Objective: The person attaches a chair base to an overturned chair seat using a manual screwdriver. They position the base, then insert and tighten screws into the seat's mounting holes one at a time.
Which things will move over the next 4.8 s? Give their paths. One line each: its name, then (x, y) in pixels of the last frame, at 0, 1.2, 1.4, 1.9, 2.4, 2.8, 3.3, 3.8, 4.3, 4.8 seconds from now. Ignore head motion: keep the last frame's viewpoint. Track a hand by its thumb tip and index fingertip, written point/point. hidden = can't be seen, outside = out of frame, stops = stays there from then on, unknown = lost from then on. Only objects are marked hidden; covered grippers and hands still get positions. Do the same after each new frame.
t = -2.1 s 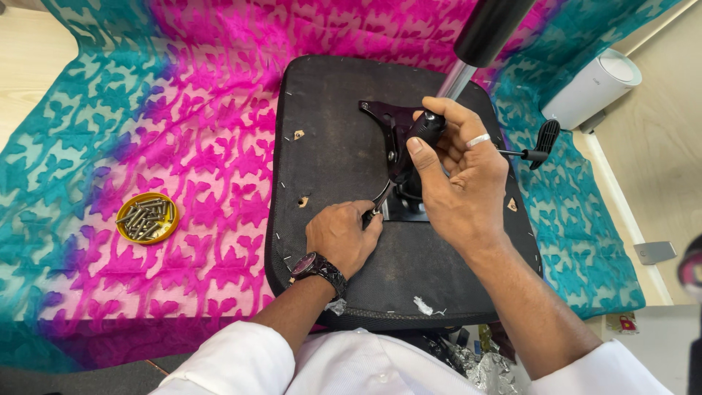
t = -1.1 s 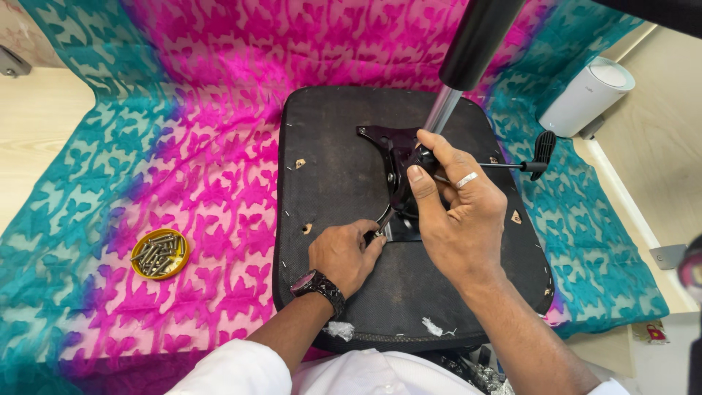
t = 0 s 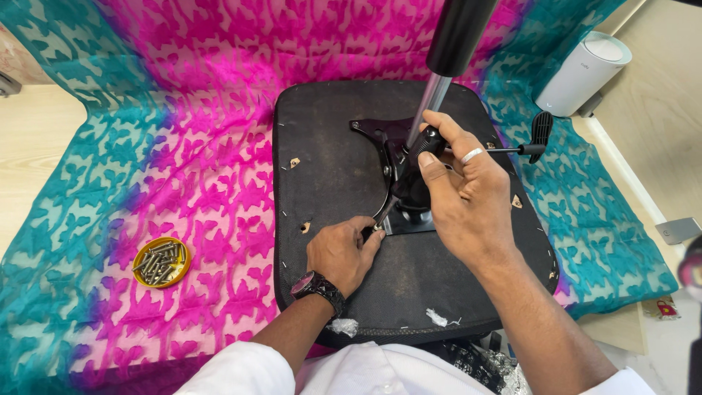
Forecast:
black-handled screwdriver: (410, 171) (402, 181) (399, 180) (396, 179) (401, 178) (401, 178) (403, 182) (403, 184) (400, 183) (399, 177)
right hand: (417, 160)/(425, 120) (406, 173)/(417, 135) (394, 173)/(410, 137) (387, 169)/(406, 134) (404, 162)/(414, 132) (401, 166)/(413, 129) (407, 174)/(422, 132) (402, 171)/(419, 136) (398, 166)/(409, 129) (402, 156)/(405, 123)

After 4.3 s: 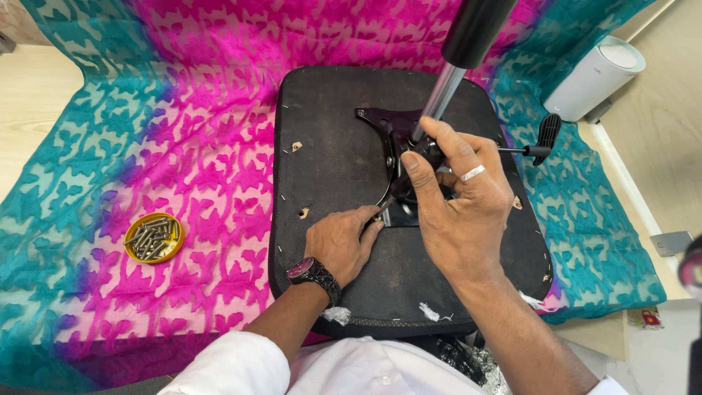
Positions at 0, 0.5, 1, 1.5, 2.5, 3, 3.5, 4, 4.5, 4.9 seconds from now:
left hand: (380, 224)/(379, 212) (380, 225)/(378, 211) (380, 225)/(378, 213) (381, 226)/(378, 213) (380, 226)/(378, 212) (379, 225)/(378, 212) (380, 226)/(377, 213) (378, 224)/(374, 216) stops

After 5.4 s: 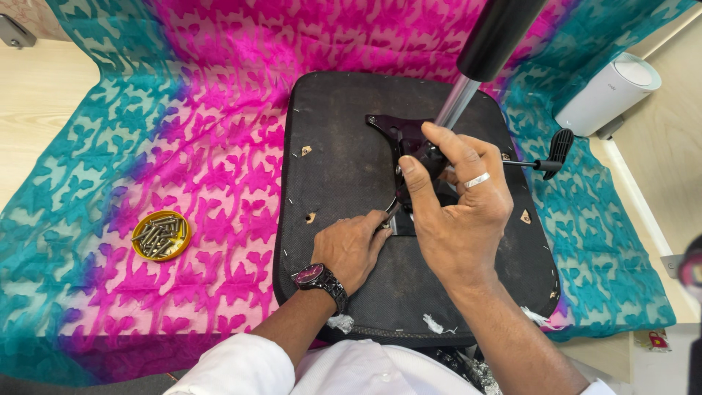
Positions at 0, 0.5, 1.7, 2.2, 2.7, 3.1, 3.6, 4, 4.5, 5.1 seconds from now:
black-handled screwdriver: (418, 177) (418, 169) (426, 170) (446, 191) (438, 196) (389, 256) (390, 256) (387, 257) (378, 295) (365, 297)
small metal screw: (386, 225) (385, 224) (384, 223) (383, 222) (354, 207) (343, 207) (343, 227) (300, 252) (165, 244) hidden
left hand: (388, 232)/(380, 224) (388, 231)/(379, 224) (389, 230)/(378, 225) (392, 225)/(374, 227) (365, 205)/(357, 204) (356, 207)/(347, 194) (356, 226)/(343, 222) (305, 261)/(293, 249) (174, 250)/(161, 242) (164, 230)/(163, 223)
right hand: (410, 162)/(427, 128) (419, 157)/(438, 118) (417, 161)/(456, 116) (449, 175)/(499, 134) (420, 198)/(446, 157) (368, 273)/(382, 263) (369, 275)/(387, 276) (362, 273)/(383, 260) (322, 270)/(344, 279) (318, 261)/(337, 276)

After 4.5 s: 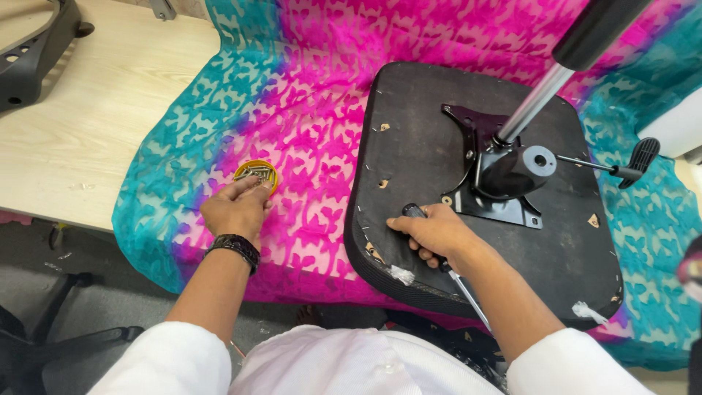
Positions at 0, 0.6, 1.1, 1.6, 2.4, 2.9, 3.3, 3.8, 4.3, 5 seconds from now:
black-handled screwdriver: (439, 255) (427, 254) (425, 250) (422, 251) (424, 252) (426, 251) (428, 252) (426, 251) (424, 249) (404, 227)
left hand: (270, 188)/(260, 181) (261, 174)/(260, 169) (263, 175)/(259, 171) (263, 173)/(257, 166) (265, 178)/(260, 171) (247, 177)/(247, 172) (262, 183)/(256, 179) (267, 180)/(255, 172) (264, 175)/(254, 171) (320, 161)/(314, 172)
right hand: (391, 225)/(409, 237) (388, 218)/(404, 233) (387, 215)/(402, 233) (386, 215)/(402, 234) (388, 215)/(401, 233) (389, 214)/(404, 231) (390, 215)/(405, 231) (389, 212)/(405, 230) (387, 212)/(402, 230) (357, 188)/(368, 199)

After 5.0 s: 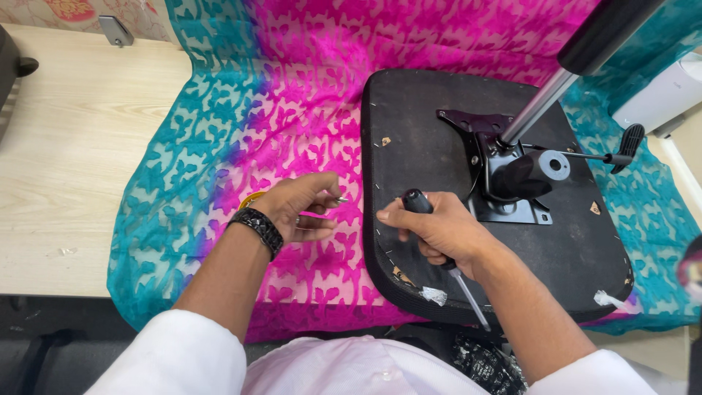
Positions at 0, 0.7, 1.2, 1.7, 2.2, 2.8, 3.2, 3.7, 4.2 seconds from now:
black-handled screwdriver: (441, 250) (527, 250) (551, 250) (546, 188) (525, 155) (508, 158) (514, 151) (580, 122) (575, 148)
small metal screw: (342, 200) (479, 211) (501, 207) (476, 246) (437, 212) (439, 233) (444, 223) (438, 176) (453, 162)
left hand: (339, 192)/(332, 202) (483, 203)/(476, 208) (507, 200)/(498, 199) (482, 249)/(478, 238) (443, 221)/(439, 210) (445, 236)/(445, 227) (450, 230)/(449, 209) (448, 182)/(440, 155) (463, 170)/(453, 144)
right hand: (386, 217)/(396, 225) (485, 215)/(480, 213) (517, 211)/(509, 209) (536, 192)/(544, 154) (521, 140)/(552, 112) (503, 142)/(527, 98) (516, 130)/(565, 68) (588, 105)/(688, 59) (587, 130)/(679, 92)

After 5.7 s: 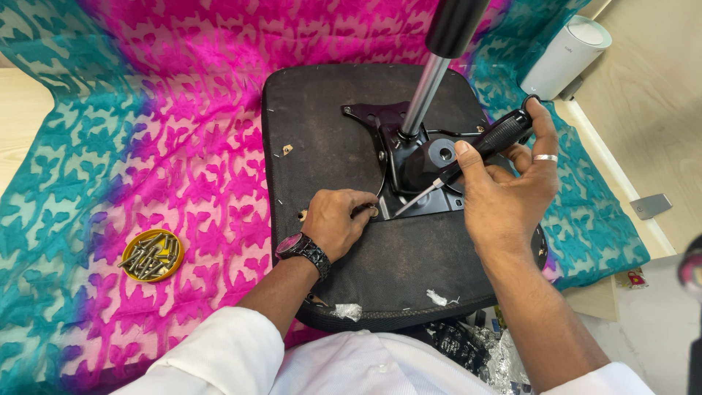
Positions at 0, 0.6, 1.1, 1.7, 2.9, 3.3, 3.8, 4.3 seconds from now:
black-handled screwdriver: (466, 160) (466, 161) (450, 153) (436, 144) (413, 158) (412, 156) (410, 156) (397, 151)
left hand: (372, 209)/(376, 199) (376, 214)/(380, 208) (380, 217)/(379, 209) (383, 218)/(381, 210) stops
right hand: (463, 148)/(534, 104) (463, 149)/(532, 105) (445, 141)/(515, 94) (428, 134)/(492, 80) (404, 148)/(454, 92) (404, 148)/(450, 92) (396, 151)/(441, 92) (384, 151)/(409, 92)

